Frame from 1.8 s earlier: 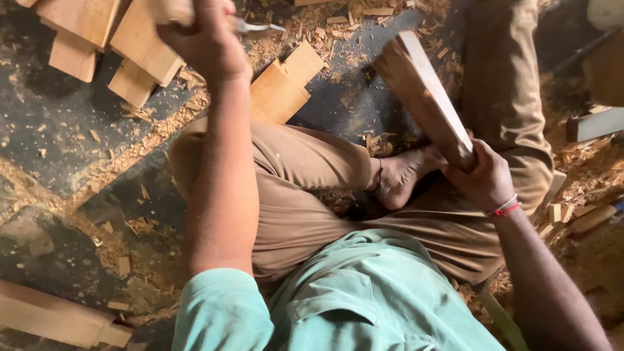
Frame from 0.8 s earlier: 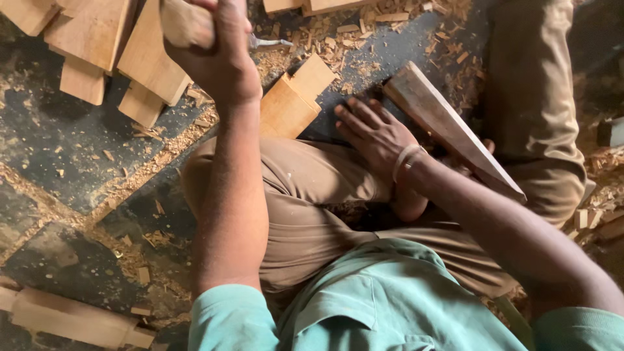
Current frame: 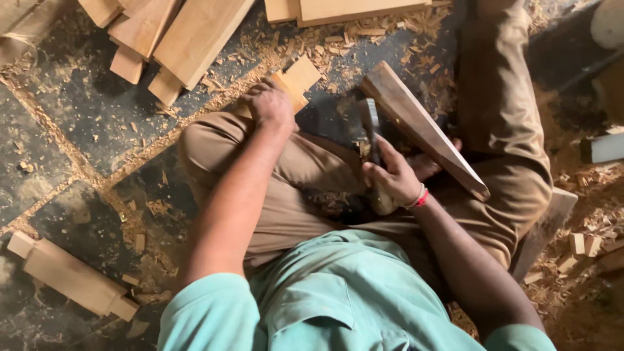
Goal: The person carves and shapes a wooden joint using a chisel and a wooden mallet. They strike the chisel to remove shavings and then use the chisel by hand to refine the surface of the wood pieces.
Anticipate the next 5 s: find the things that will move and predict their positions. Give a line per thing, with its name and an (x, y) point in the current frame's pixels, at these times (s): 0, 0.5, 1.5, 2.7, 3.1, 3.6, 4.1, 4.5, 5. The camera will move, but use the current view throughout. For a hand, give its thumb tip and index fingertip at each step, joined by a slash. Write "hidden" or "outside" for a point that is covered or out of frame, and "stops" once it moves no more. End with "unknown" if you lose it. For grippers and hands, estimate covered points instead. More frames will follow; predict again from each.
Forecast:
wide chisel with wooden handle: (375, 156) (340, 99) (339, 103) (321, 84) (310, 71) (329, 76) (305, 67) (366, 111) (367, 114)
light wooden board with tenons: (261, 105) (249, 88) (251, 86) (251, 92) (248, 88) (245, 81) (247, 83) (264, 98) (248, 97)
left hand: (292, 125)/(263, 79) (289, 96)/(250, 55) (294, 105)/(252, 62) (291, 103)/(249, 61) (288, 104)/(249, 62) (290, 100)/(247, 57) (289, 97)/(248, 54) (290, 118)/(276, 65) (289, 95)/(272, 66)
right hand: (366, 166)/(366, 134) (354, 126)/(348, 94) (352, 128)/(343, 99) (332, 109)/(323, 78) (325, 99)/(316, 68) (337, 100)/(328, 66) (323, 95)/(310, 65) (375, 141)/(374, 102) (365, 139)/(373, 106)

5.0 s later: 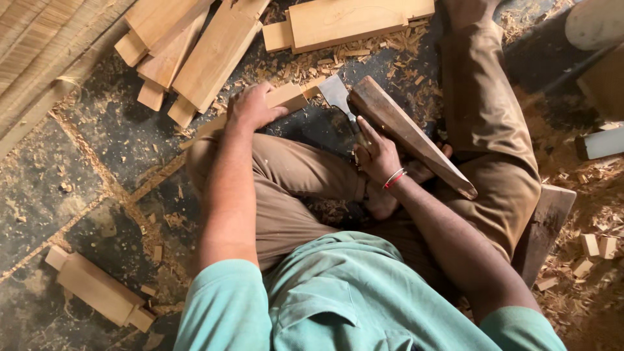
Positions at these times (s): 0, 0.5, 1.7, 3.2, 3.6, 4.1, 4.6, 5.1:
wide chisel with wooden handle: (355, 123) (352, 126) (313, 100) (325, 108) (326, 110) (328, 106) (347, 120) (332, 120)
light wooden board with tenons: (249, 115) (262, 121) (266, 114) (267, 111) stops
left hand: (287, 112)/(270, 88) (286, 105)/(268, 98) (281, 99)/(269, 95) stops
right hand: (355, 146)/(359, 115) (355, 140)/(353, 115) (326, 124)/(317, 96) (337, 135)/(330, 110) (340, 135)/(332, 109) (335, 130)/(327, 103) (356, 143)/(350, 118) (344, 146)/(336, 117)

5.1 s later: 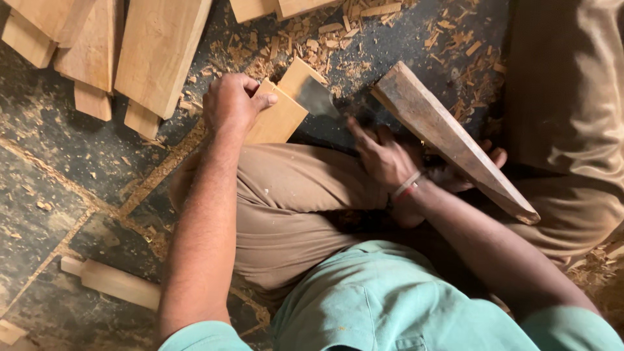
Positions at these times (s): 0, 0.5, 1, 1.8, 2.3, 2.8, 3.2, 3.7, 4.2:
wide chisel with wooden handle: (345, 118) (320, 101) (327, 100) (387, 155) (340, 158) (243, 90) (251, 81) hidden hidden
tapered dark wooden mallet: (449, 139) (449, 139) (449, 139) (449, 139) (449, 139) (435, 140) (436, 117) (312, 112) (286, 124)
left hand: (275, 100)/(260, 93) (277, 101)/(260, 93) (275, 105)/(260, 88) (279, 108)/(270, 85) (361, 137)/(366, 125) (269, 84)/(240, 72) (296, 65)/(274, 61) (300, 65)/(276, 66) (292, 64)/(269, 61)
right hand: (360, 149)/(349, 120) (344, 135)/(332, 105) (341, 129)/(330, 94) (396, 191)/(399, 148) (364, 168)/(341, 151) (435, 175)/(459, 125) (445, 180)/(478, 118) (399, 199)/(433, 160) (380, 175)/(350, 139)

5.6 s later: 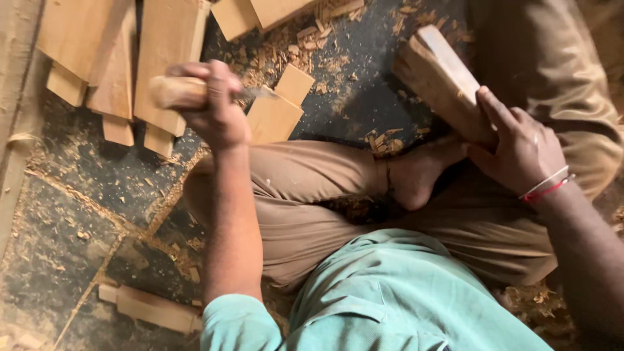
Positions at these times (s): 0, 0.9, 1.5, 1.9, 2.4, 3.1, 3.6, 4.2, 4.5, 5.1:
wide chisel with wooden handle: (213, 94) (412, 145) (429, 139) (434, 126) (439, 116) (447, 122) (523, 132) (518, 111) (508, 101) (518, 72)
tapered dark wooden mallet: (453, 93) (492, 177) stops
light wooden board with tenons: (266, 127) (257, 74) (280, 171) (284, 153) (296, 149) (293, 134) (204, 186) (220, 252) (219, 248) (98, 191)
light wooden board with tenons: (154, 309) (154, 309) (154, 309) (154, 309) (154, 309) (154, 309) (154, 309) (199, 282) (197, 275) (144, 263)
left hand: (219, 66)/(202, 70) (284, 73)/(239, 15) (192, 230)/(161, 146) (147, 171)/(172, 122) (164, 170)/(181, 131) (277, 163)/(278, 135) (189, 194)/(172, 194) (234, 262)/(220, 289) (234, 262)/(224, 280) (203, 188)/(160, 226)
right hand: (466, 150)/(481, 85) (399, 184)/(397, 170) (412, 183)/(385, 150) (406, 173)/(395, 138) (407, 160)/(400, 131) (420, 170)/(407, 157) (519, 146)/(501, 126) (518, 127)/(495, 110) (505, 123)/(483, 106) (512, 109)/(483, 83)

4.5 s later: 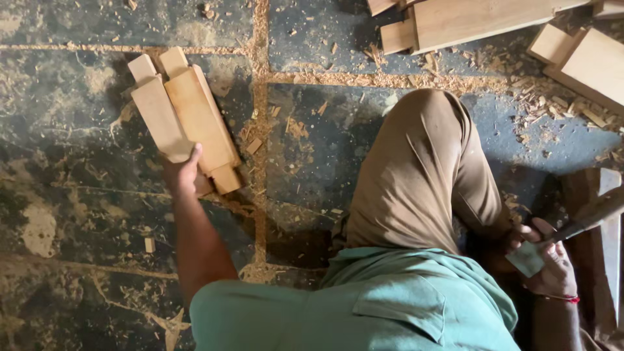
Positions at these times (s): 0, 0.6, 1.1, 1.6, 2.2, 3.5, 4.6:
wide chisel with wooden handle: (564, 234) (574, 224) (578, 225) (562, 217) (559, 227) (547, 157) (480, 148)
light wooden board with tenons: (201, 121) outside outside outside outside outside hidden
light wooden board with tenons: (163, 119) (184, 48) (167, 15) (165, 28) stops
light wooden board with tenons: hidden hidden hidden outside (416, 57) (409, 96) (411, 85)
left hand: (200, 147)/(161, 151) (272, 64)/(203, 40) outside outside (317, 28)/(314, 29) (445, 126)/(463, 71) (438, 119)/(435, 57)
right hand: (553, 244)/(537, 224) (557, 240)/(540, 212) (561, 240)/(541, 214) (546, 235)/(525, 209) (533, 225)/(519, 211) (515, 173)/(557, 148) (467, 173)/(488, 144)

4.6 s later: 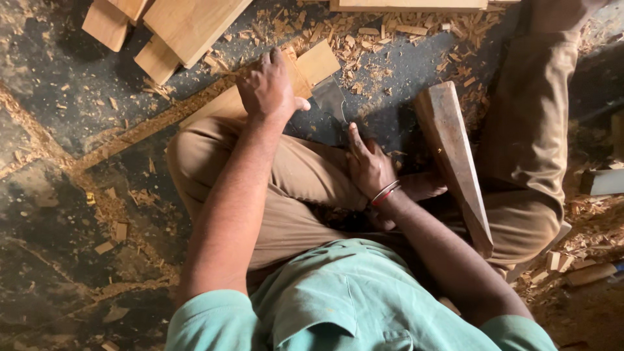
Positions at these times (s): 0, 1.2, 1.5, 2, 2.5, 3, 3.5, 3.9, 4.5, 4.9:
wide chisel with wooden handle: (349, 130) (345, 122) (344, 125) (350, 112) (340, 118) (336, 116) (350, 113) (335, 110) (342, 112) (338, 114)
left hand: (307, 108)/(271, 47) (289, 81)/(266, 54) (289, 79)/(265, 52) (288, 82)/(265, 59) (285, 81)/(262, 57) (284, 81)/(261, 52) (286, 83)/(261, 57) (286, 83)/(263, 55) (282, 80)/(263, 55) (289, 85)/(269, 61)
right hand: (350, 157)/(352, 124) (346, 146)/(347, 118) (345, 149)/(345, 121) (352, 138)/(353, 111) (342, 146)/(344, 116) (337, 143)/(339, 113) (351, 139)/(354, 110) (339, 136)/(339, 106) (343, 137)/(343, 106) (341, 142)/(341, 113)

